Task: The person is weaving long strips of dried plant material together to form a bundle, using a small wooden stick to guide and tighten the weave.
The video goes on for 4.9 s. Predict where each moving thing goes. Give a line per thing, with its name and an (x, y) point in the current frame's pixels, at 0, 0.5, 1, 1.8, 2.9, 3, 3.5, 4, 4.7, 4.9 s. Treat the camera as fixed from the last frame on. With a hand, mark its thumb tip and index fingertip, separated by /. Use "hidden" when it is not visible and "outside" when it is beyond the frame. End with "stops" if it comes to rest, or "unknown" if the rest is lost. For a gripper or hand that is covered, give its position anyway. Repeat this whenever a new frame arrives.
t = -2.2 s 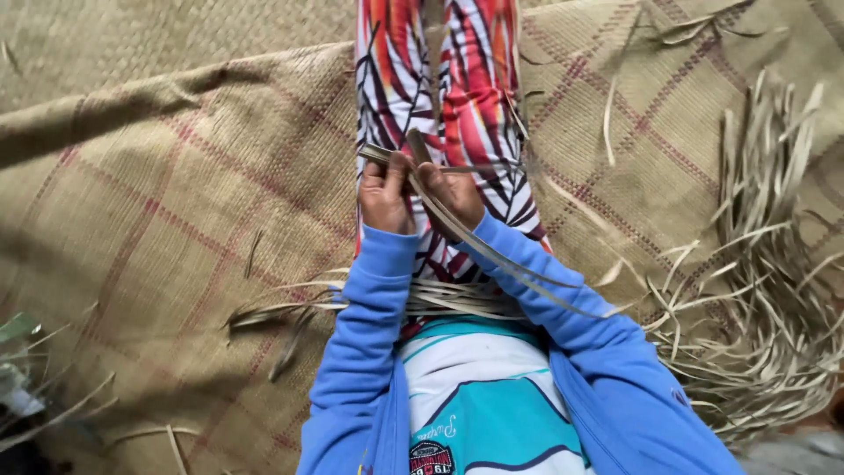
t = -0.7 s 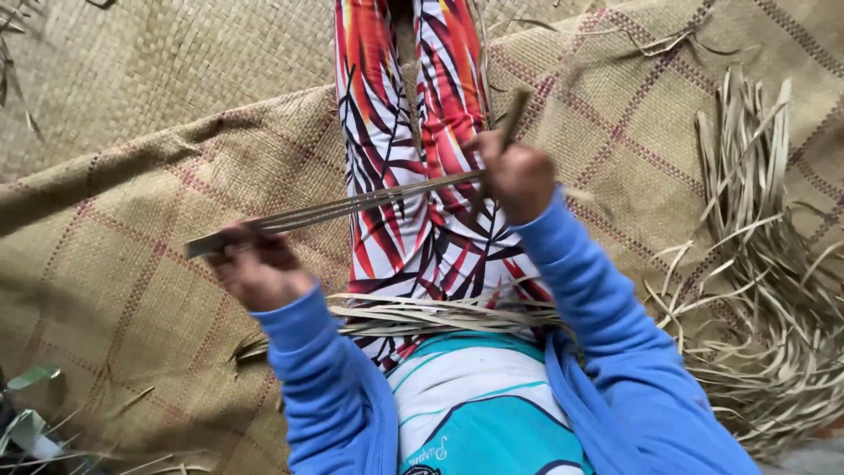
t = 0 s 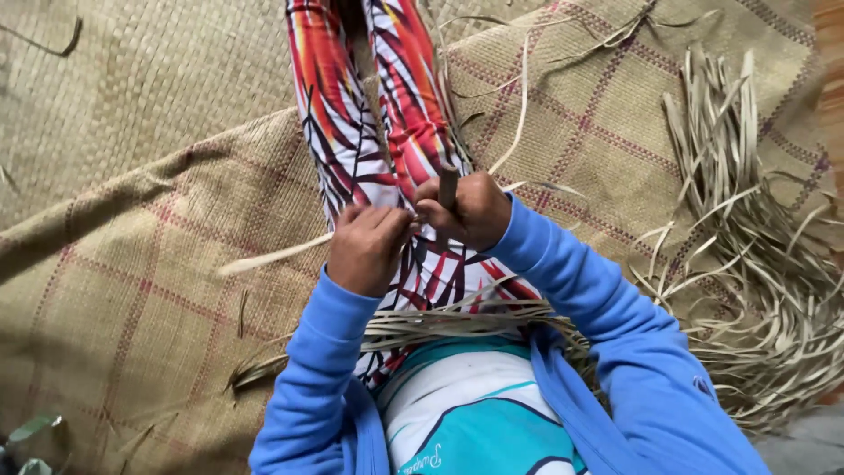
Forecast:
small flat wooden stick: (446, 206) (538, 74) (538, 108) (538, 163) (469, 202) (475, 202) (481, 204) (474, 210) (462, 218) (464, 215)
few long dried leaf strips: (406, 219) (416, 151) (425, 105) (439, 159) (440, 194) (441, 207) (443, 215) (432, 258) (435, 243) (444, 238)
left hand: (418, 226)/(412, 220) (294, 244)/(295, 234) (364, 206)/(361, 203) (415, 218)/(412, 210) (412, 235)/(411, 226) (397, 225)/(406, 219) (377, 282)/(380, 274) (389, 294)/(389, 286) (392, 270)/(380, 236) (426, 270)/(422, 243)
right hand: (423, 207)/(416, 210) (504, 93)/(493, 93) outside/(686, 6) (525, 140)/(517, 177) (450, 212)/(446, 193) (460, 212)/(457, 198) (475, 195)/(480, 198) (416, 276)/(400, 251) (462, 242)/(478, 238) (464, 239)/(476, 233)

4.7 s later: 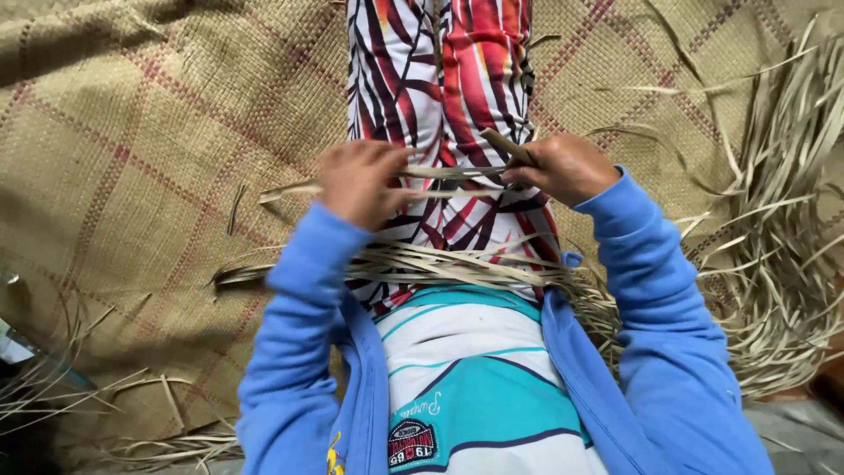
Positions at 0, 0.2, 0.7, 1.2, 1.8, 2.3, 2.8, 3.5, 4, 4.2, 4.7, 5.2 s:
small flat wooden stick: (514, 152) (515, 148) (497, 194) (498, 183) (737, 113) (501, 156) (496, 160) (489, 165) (474, 157) (472, 160) (632, 83) (473, 172)
few long dried leaf strips: (475, 173) (485, 169) (503, 158) (501, 151) (502, 130) (496, 133) (508, 153) (474, 171) (473, 131) (462, 114) (505, 104) (508, 98)
left hand: (419, 192)/(414, 151) (455, 200)/(457, 169) (457, 200)/(448, 203) (455, 185)/(447, 193) (433, 180)/(434, 191) (446, 183)/(441, 196) (462, 206)/(453, 221) (458, 212)/(450, 210) (457, 206)/(448, 210) (460, 208)/(447, 214) (416, 219)/(411, 218) (454, 209)/(444, 212)
right hand: (507, 180)/(525, 179) (508, 176)/(522, 172) (499, 203)/(492, 189) (487, 194)/(497, 201) (713, 92)/(728, 103) (479, 158)/(490, 157) (489, 177)/(495, 173) (465, 164)/(485, 180) (462, 156)/(480, 186) (449, 161)/(471, 184) (625, 65)/(618, 107) (447, 177)/(462, 205)

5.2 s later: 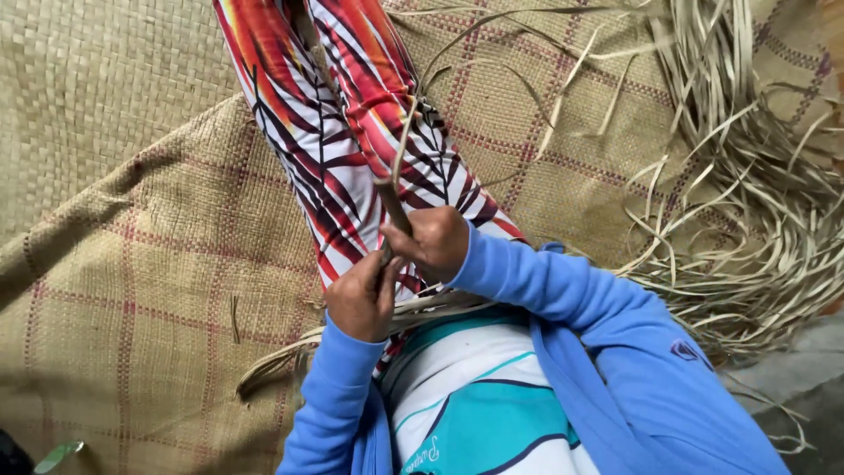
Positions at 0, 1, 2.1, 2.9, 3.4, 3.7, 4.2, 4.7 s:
small flat wooden stick: (400, 222) (522, 101) (535, 138) (443, 201) (445, 225) (577, 90) (453, 239) (405, 236)
few long dried leaf strips: (402, 148) (441, 148) (446, 176) (423, 187) (413, 192) (413, 195) (419, 183) (403, 175)
left hand: (400, 258)/(393, 264) (398, 270)/(388, 275) (401, 271)/(392, 279) (400, 267)/(402, 275) (398, 267)/(404, 276) (395, 272)/(397, 281) stops
right hand: (376, 237)/(405, 252) (512, 80)/(520, 114) (511, 139)/(540, 149) (422, 209)/(431, 215) (425, 229)/(432, 223) (568, 71)/(570, 89) (432, 244)/(409, 259) (377, 234)/(402, 245)

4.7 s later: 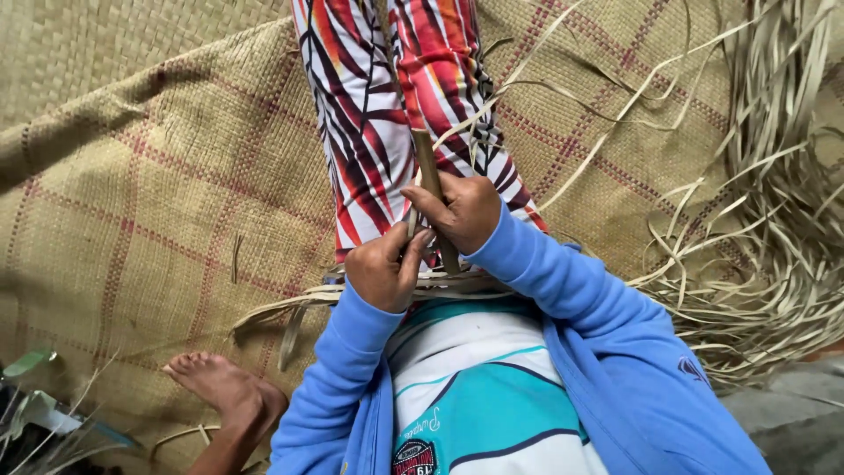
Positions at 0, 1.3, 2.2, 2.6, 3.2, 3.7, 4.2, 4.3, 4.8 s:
small flat wooden stick: (437, 201) (639, 58) (409, 175) (489, 108) (585, 45) (399, 192) (544, 7) (589, 2) (405, 232)
few long dried leaf strips: (448, 135) (505, 145) (404, 165) (470, 164) (451, 172) (396, 187) (484, 163) (501, 153) (398, 243)
left hand: (426, 234)/(418, 248) (381, 245)/(381, 244) (422, 239)/(411, 258) (415, 246)/(414, 266) (404, 244)/(407, 255) (415, 243)/(409, 266) (409, 292)/(410, 304) (401, 295)/(404, 311) (404, 274)/(410, 269)
right hand: (409, 191)/(430, 209) (652, 15)/(630, 38) (389, 184)/(419, 196) (465, 93)/(492, 110) outside/(571, 28) (377, 195)/(397, 203) (540, 4)/(544, 17) outside/(589, 7) (382, 242)/(407, 250)

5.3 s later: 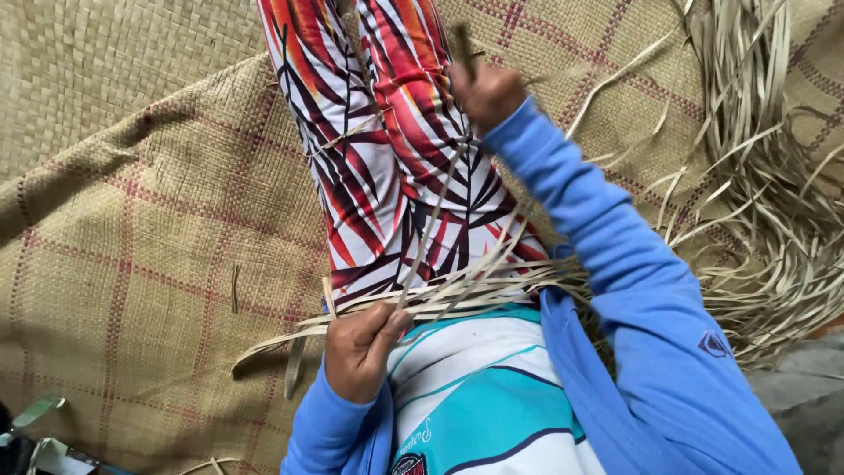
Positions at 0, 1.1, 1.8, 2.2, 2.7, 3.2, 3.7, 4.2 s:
small flat wooden stick: (471, 82) (386, 211) (409, 203) (555, 232) (392, 120) outside (400, 203) (440, 188)
few long dried leaf strips: (448, 185) (418, 159) (426, 205) (461, 214) (458, 172) (478, 148) (437, 166) (429, 205)
left hand: (404, 316)/(405, 331) (382, 242)/(382, 250) (368, 209)/(369, 209) (345, 201)/(347, 201) (376, 233)/(379, 228) (365, 231)/(373, 235) (382, 224)/(384, 231) (354, 235)/(356, 232)
right hand: (453, 64)/(463, 91) (379, 225)/(376, 213) (413, 200)/(422, 227) (533, 224)/(550, 264) (398, 130)/(373, 104) outside (401, 228)/(414, 222) (437, 192)/(461, 213)

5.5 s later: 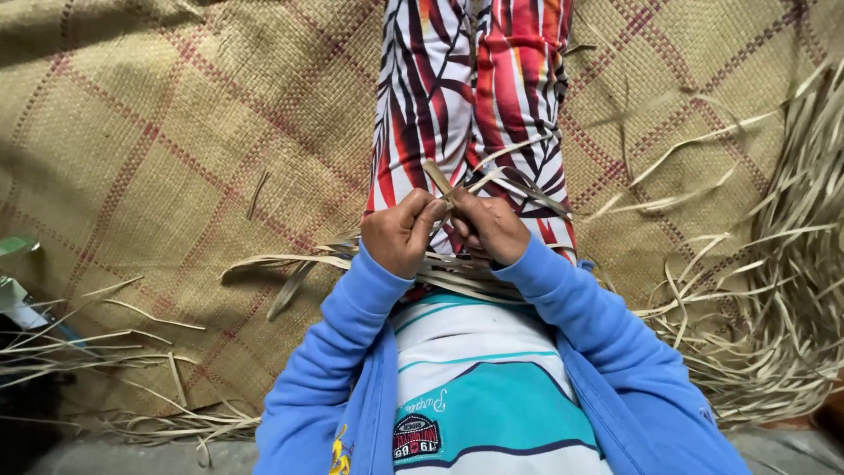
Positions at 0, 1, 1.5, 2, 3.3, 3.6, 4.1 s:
small flat wooden stick: (450, 195) (614, 152) (457, 197) (524, 195) (461, 189) (519, 189) (557, 211)
few long dried leaf strips: (485, 179) (537, 162) (513, 179) (523, 179) (505, 158) (542, 171) (491, 115)
left hand: (439, 200)/(437, 217) (383, 210)/(387, 225) (450, 205)/(449, 217) (434, 202)/(432, 214) (451, 204)/(449, 213) (432, 202)/(432, 211) (387, 176)/(398, 191)
right hand: (460, 191)/(467, 231) (628, 133)/(616, 176) (459, 201)/(465, 234) (530, 185)/(538, 228) (464, 195)/(467, 233) (523, 183)/(529, 222) (565, 194)/(540, 225)

